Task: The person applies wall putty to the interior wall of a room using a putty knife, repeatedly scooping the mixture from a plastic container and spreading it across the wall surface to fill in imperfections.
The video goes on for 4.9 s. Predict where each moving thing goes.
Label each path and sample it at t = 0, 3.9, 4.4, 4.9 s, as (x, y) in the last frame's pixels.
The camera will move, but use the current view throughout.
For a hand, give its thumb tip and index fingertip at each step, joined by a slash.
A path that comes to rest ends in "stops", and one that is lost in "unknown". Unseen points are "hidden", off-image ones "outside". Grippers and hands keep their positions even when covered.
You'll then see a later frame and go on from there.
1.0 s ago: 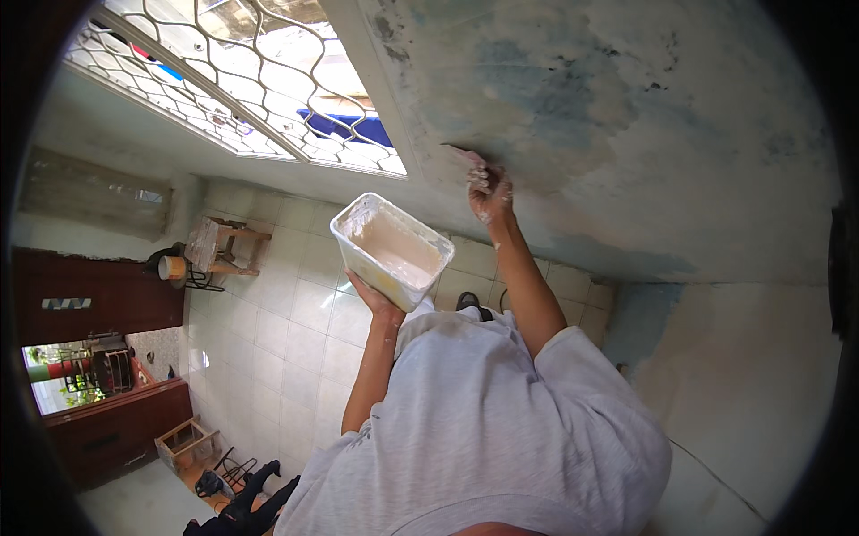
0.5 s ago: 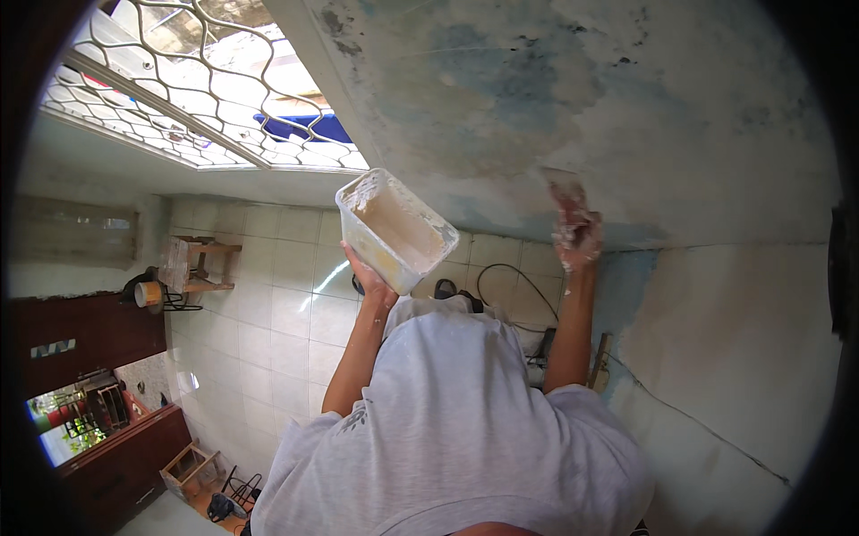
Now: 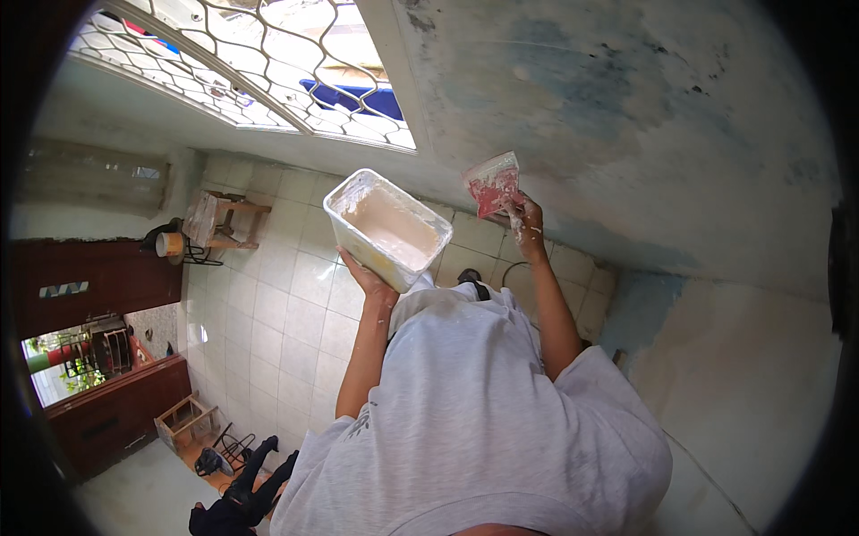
red putty knife: (494, 185) (543, 203) (629, 185) (607, 153)
right hand: (506, 198)/(501, 195) (561, 197)/(547, 197) (642, 212)/(630, 201) (630, 165)/(615, 160)

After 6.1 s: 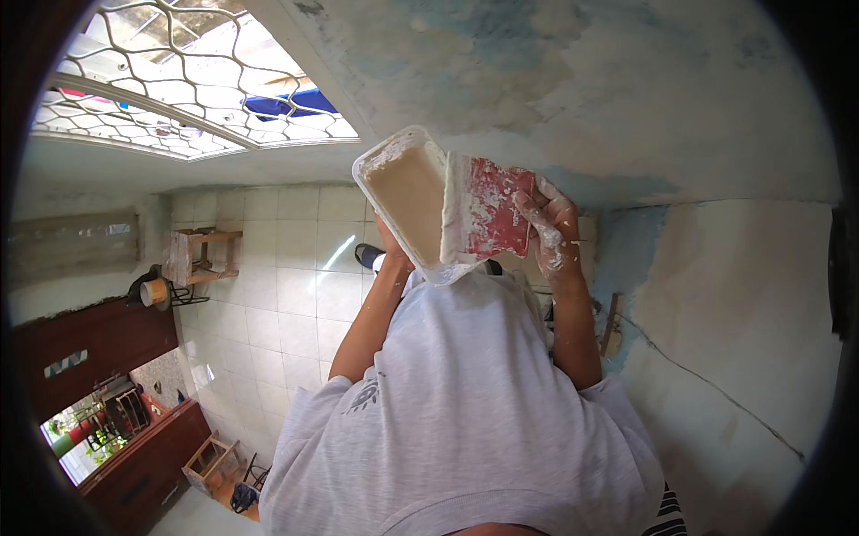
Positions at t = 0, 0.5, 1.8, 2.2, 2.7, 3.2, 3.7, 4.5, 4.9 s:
white plastic putty container: (413, 201) hidden hidden hidden hidden (391, 191) stops
red putty knife: (486, 208) (512, 184) (590, 87) (492, 167) (603, 112) (577, 85) (558, 162) (597, 127) (499, 132)
right hand: (517, 191)/(511, 173) (531, 182)/(521, 183) (623, 106)/(606, 99) (509, 157)/(495, 161) (626, 138)/(617, 133) (604, 89)/(586, 89) (568, 167)/(562, 164) (614, 145)/(606, 137) (519, 135)/(506, 132)

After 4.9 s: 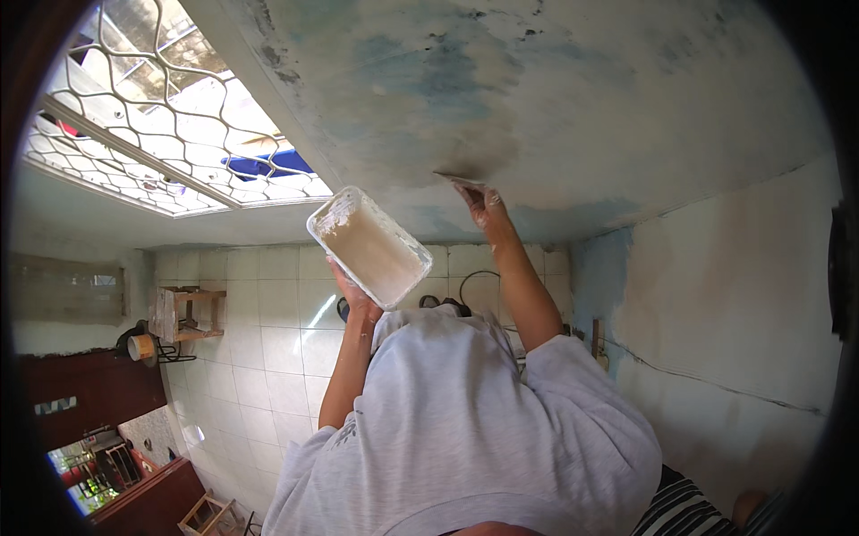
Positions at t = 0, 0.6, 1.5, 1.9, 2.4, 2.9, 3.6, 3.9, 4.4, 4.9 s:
white plastic putty container: (369, 248) (376, 251) (368, 265) (366, 253) (362, 232) (374, 230) (347, 230) (351, 232) (351, 229) (337, 228)
red putty knife: (460, 180) (520, 175) (577, 134) (500, 217) (538, 153) (604, 153) (562, 158) (409, 76) (539, 160) (482, 217)
left hand: (334, 258)/(361, 238) (336, 264)/(364, 242) (329, 278)/(356, 256) (322, 253)/(350, 242) (313, 220)/(349, 215) (328, 207)/(365, 208) (307, 209)/(345, 209) (312, 209)/(350, 211) (315, 204)/(350, 207) (303, 207)/(337, 209)
right hand: (479, 180)/(467, 178) (536, 184)/(529, 180) (603, 165)/(588, 154) (505, 221)/(510, 218) (553, 151)/(544, 149) (585, 162)/(595, 157) (564, 156)/(562, 153) (388, 123)/(410, 93) (535, 165)/(547, 164) (485, 219)/(490, 218)

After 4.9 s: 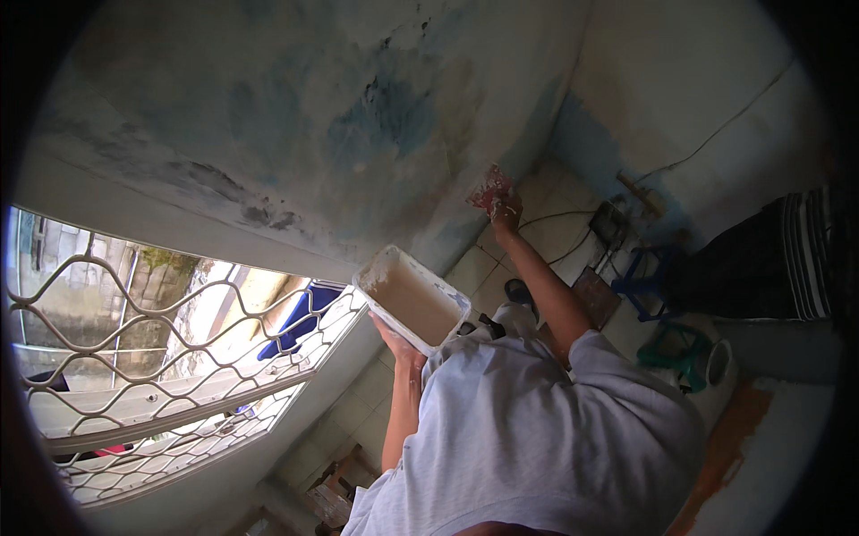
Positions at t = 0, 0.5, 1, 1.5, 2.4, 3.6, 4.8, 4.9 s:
red putty knife: (490, 190) (487, 124) (542, 13) (474, 150) (489, 88) (507, 168) (512, 62) (513, 99)
right hand: (493, 190)/(495, 186) (492, 112)/(484, 117) (531, 31)/(533, 11) (485, 175)/(487, 160) (505, 70)/(498, 77) (508, 165)/(506, 157) (545, 70)/(527, 71) (537, 92)/(522, 94)

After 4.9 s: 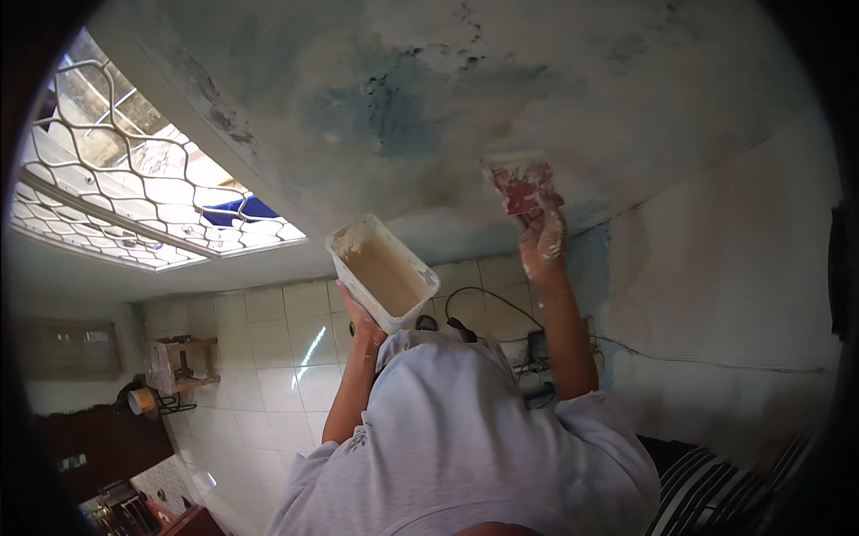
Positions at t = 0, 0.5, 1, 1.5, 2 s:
white plastic putty container: hidden hidden (395, 270) (334, 302) (307, 284)
red putty knife: (521, 184) (457, 204) (622, 41) (434, 230) (420, 149)
right hand: (547, 195)/(534, 187) (480, 196)/(464, 201) (680, 87)/(654, 66) (446, 231)/(442, 231) (448, 138)/(432, 145)

